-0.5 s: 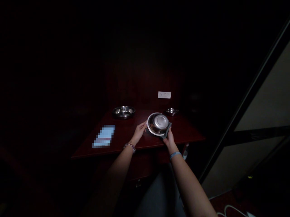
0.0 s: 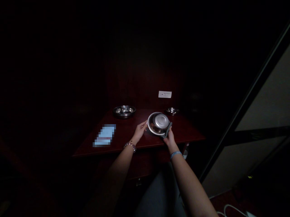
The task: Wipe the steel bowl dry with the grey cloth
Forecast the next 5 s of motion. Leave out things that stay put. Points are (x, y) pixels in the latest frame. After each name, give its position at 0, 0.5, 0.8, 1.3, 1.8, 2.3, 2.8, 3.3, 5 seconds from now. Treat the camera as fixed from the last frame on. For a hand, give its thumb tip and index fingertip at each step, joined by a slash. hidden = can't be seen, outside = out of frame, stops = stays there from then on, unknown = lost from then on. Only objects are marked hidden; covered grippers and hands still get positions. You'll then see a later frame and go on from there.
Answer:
left hand: (148, 124)/(149, 120) (148, 123)/(149, 121) (148, 124)/(149, 121) (148, 124)/(149, 120) (148, 123)/(149, 126) (148, 123)/(149, 127) stops

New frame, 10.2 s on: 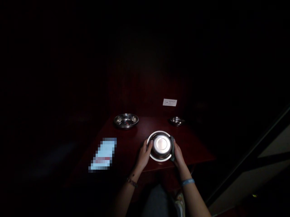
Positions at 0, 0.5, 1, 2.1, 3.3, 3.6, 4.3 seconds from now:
left hand: (151, 142)/(151, 139) (155, 145)/(151, 140) stops

